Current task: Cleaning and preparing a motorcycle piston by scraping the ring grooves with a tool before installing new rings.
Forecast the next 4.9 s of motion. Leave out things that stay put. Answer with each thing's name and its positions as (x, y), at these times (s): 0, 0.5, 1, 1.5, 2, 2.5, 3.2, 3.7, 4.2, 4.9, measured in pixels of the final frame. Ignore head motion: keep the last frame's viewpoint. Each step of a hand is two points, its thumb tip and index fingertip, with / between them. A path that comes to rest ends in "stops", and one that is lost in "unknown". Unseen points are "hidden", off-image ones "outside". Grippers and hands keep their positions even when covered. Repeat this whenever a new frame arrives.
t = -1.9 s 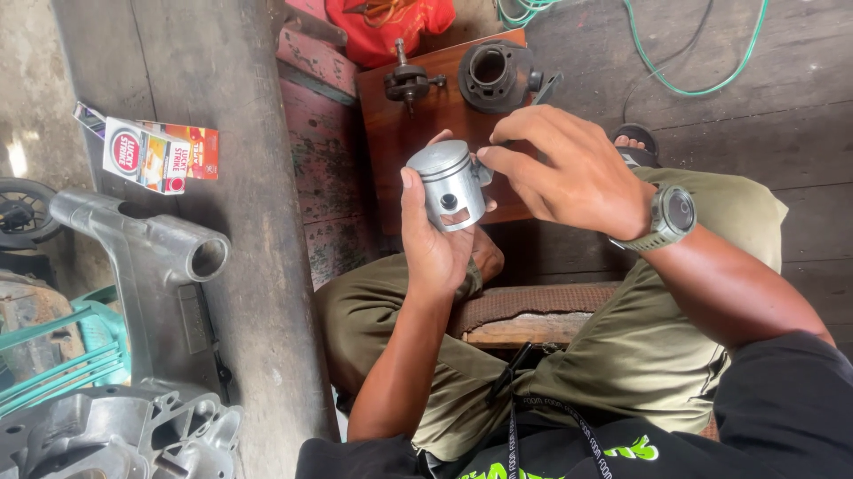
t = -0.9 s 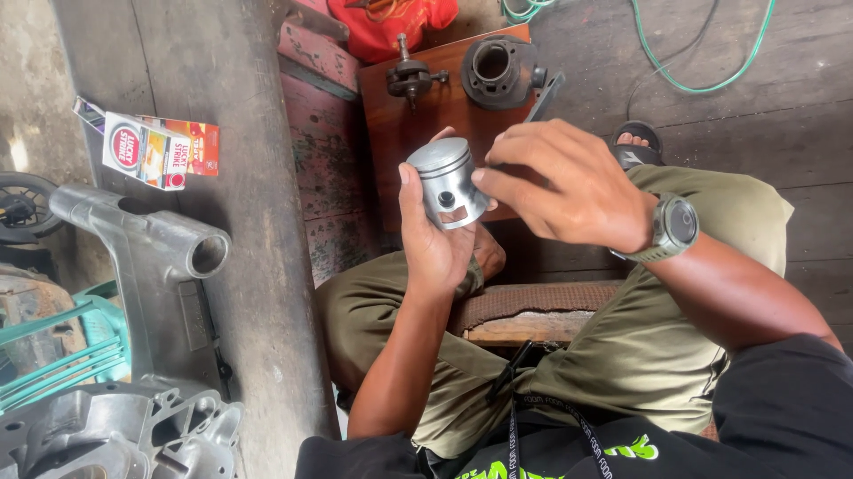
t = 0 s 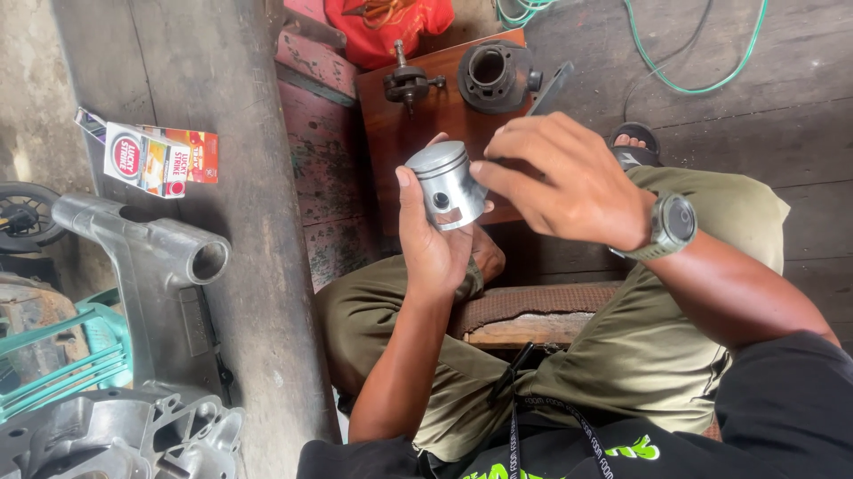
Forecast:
flat metal file tool: (522, 128) (516, 141) (525, 125) (526, 121) (517, 144) (523, 136) (518, 147) (536, 121) (525, 141) (520, 144)
left hand: (399, 171)/(448, 136) (416, 170)/(446, 133) (435, 176)/(445, 136) (433, 177)/(441, 135) (427, 176)/(441, 136) (422, 178)/(441, 134) (416, 179)/(442, 133) (405, 176)/(442, 134) (399, 172)/(447, 134) (391, 173)/(446, 135)
right hand: (499, 172)/(480, 167) (493, 189)/(471, 184) (498, 166)/(476, 161) (495, 170)/(477, 163) (486, 202)/(464, 196) (485, 192)/(471, 183) (482, 207)/(464, 203) (505, 172)/(477, 165) (485, 200)/(466, 190) (484, 204)/(462, 193)

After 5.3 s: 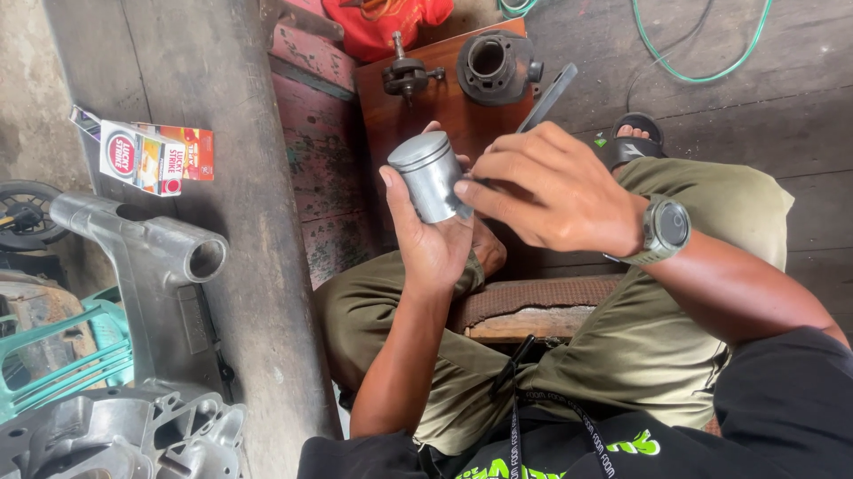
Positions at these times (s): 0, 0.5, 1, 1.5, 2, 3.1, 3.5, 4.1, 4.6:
flat metal file tool: (517, 138) (524, 125) (515, 140) (523, 129) (517, 135) (515, 141) (515, 138) (527, 120) (519, 132)
left hand: (382, 170)/(435, 128) (378, 171)/(439, 127) (381, 168)/(438, 128) (373, 172)/(441, 150) (376, 169)/(441, 135) (383, 164)/(447, 138) stops
right hand: (479, 195)/(463, 186) (490, 178)/(468, 170) (480, 202)/(459, 191) (487, 185)/(471, 178) (482, 193)/(469, 184) (483, 201)/(458, 194) (480, 194)/(460, 188) (485, 176)/(471, 168) (477, 195)/(461, 186)

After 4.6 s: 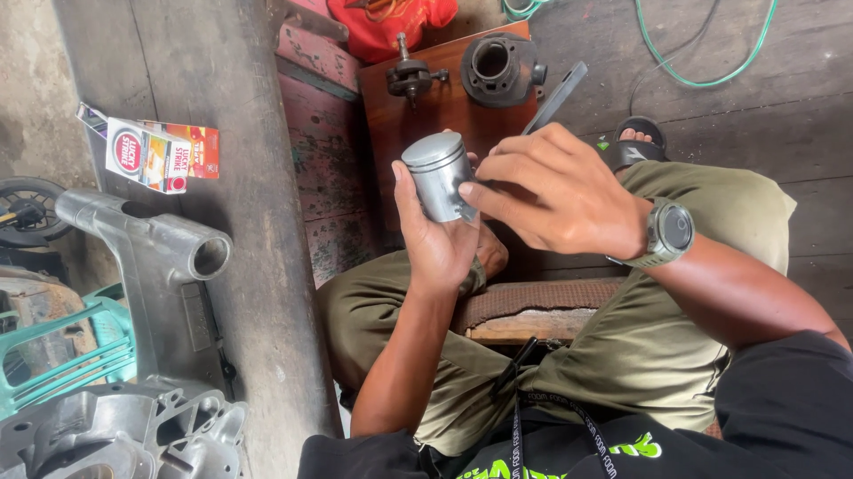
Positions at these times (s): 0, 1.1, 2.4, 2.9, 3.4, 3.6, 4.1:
silver motorcycle piston: (441, 177) (444, 178) (447, 180) (453, 174) (500, 174) (499, 173) (516, 173)
flat metal file tool: (524, 136) (526, 135) (536, 119) (533, 131) (579, 150) (569, 159) (584, 171)
left hand: (393, 165)/(455, 140) (398, 168)/(457, 139) (400, 167)/(455, 137) (406, 162)/(463, 135) (460, 152)/(503, 141) (461, 150)/(504, 139) (480, 146)/(519, 141)
right hand: (482, 198)/(466, 188) (485, 195)/(471, 183) (499, 169)/(480, 159) (501, 187)/(478, 175) (551, 180)/(533, 172) (542, 191)/(526, 179) (556, 196)/(540, 184)

